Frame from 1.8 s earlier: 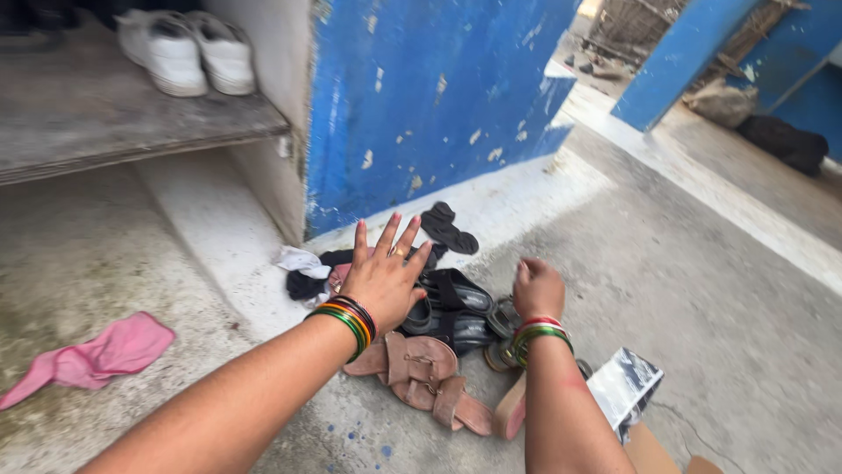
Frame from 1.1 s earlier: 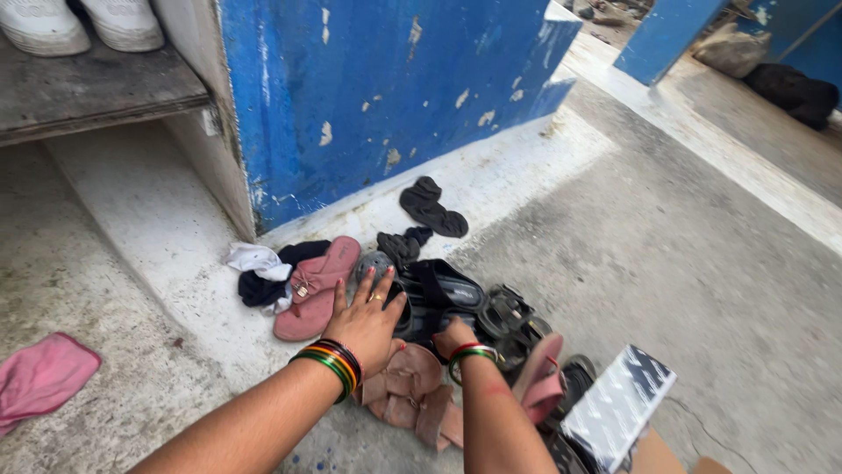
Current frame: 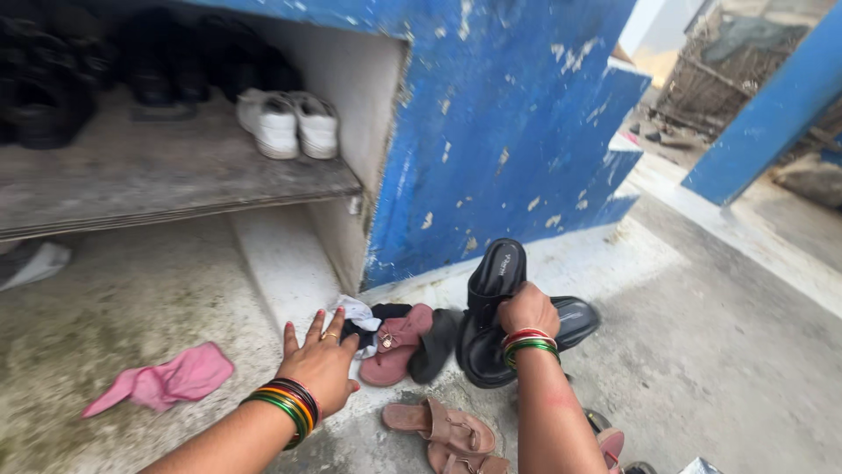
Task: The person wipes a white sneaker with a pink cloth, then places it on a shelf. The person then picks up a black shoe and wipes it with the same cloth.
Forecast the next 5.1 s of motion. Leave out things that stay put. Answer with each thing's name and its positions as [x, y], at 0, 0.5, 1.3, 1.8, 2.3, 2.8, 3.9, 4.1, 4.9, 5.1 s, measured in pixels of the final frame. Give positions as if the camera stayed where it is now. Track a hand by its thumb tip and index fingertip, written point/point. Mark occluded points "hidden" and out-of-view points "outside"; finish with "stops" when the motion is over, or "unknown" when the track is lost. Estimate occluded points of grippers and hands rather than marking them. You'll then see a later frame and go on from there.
black slide sandal: [555, 327] [250, 281] [210, 453] outside [228, 470] [208, 301] [214, 281] [248, 261] [232, 196] [250, 254]
black slide sandal: [493, 303] [216, 355] outside outside outside stops
pink cloth: [168, 379] [168, 379] [168, 379] [186, 377] [138, 445] [208, 299] [111, 219] [301, 161] [117, 202] [186, 144]
left hand: [353, 387]/[352, 336] [152, 323]/[140, 324] [50, 416]/[25, 415] [92, 408]/[69, 405] [143, 380]/[133, 384] [121, 324]/[143, 327] [167, 288]/[157, 249] [176, 272]/[153, 261] [157, 230]/[197, 240] [184, 228]/[219, 234]
right hand: [507, 301]/[514, 296] [304, 286]/[303, 292] [215, 414]/[231, 420] [182, 411]/[197, 400] [187, 449]/[198, 430] [234, 289]/[232, 288] [219, 236]/[192, 206] [314, 178]/[321, 152] [165, 248]/[164, 216] [213, 161]/[231, 137]

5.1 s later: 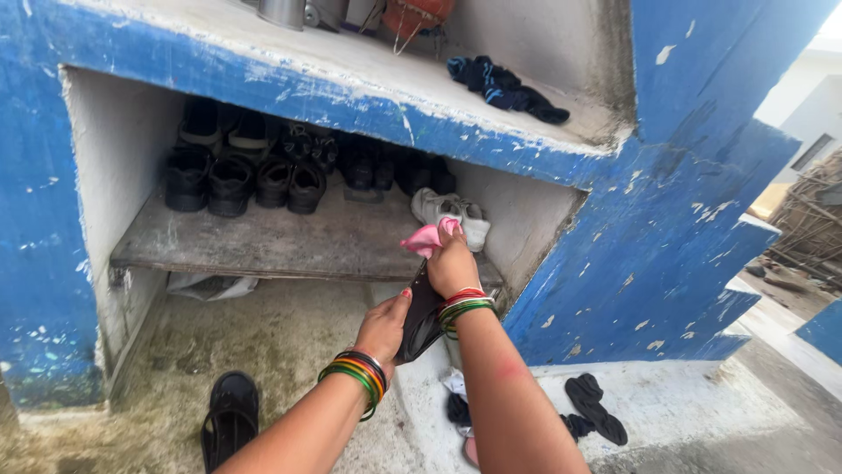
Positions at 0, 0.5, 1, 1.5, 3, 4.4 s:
black slide sandal: [421, 313] [365, 264] [419, 318] [425, 323] [411, 384] [405, 341]
pink cloth: [432, 237] [403, 348] [448, 237] [458, 245] [386, 287] [417, 285]
left hand: [403, 291]/[416, 297] [323, 272]/[347, 280] [392, 297]/[410, 307] [405, 299]/[421, 311] [408, 326]/[407, 301] [399, 302]/[396, 287]
right hand: [431, 246]/[443, 229] [408, 383]/[404, 350] [455, 243]/[460, 240] [463, 257]/[466, 248] [407, 270]/[397, 280] [418, 287]/[416, 274]

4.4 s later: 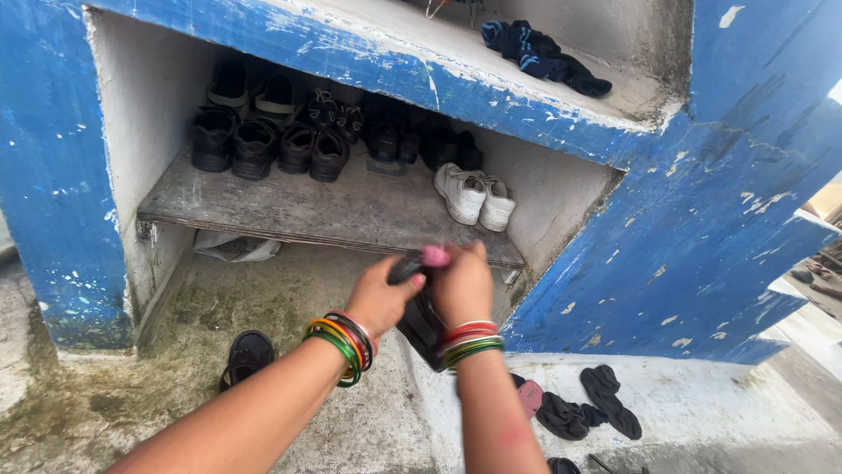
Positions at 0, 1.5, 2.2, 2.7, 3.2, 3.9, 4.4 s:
black slide sandal: [421, 316] [398, 303] [362, 257] [376, 280] [379, 271] [388, 233] [378, 232]
pink cloth: [435, 257] [466, 254] [379, 256] [424, 267] [394, 263] [399, 259] [382, 258]
left hand: [417, 275]/[415, 260] [384, 266]/[386, 257] [370, 247]/[370, 252] [344, 239]/[343, 241] [336, 226]/[334, 232] [367, 225]/[404, 250] [349, 225]/[383, 248]
right hand: [437, 261]/[435, 248] [475, 247]/[470, 233] [402, 261]/[404, 235] [446, 263]/[440, 259] [383, 316]/[385, 281] [407, 272]/[400, 252] [385, 276]/[382, 264]

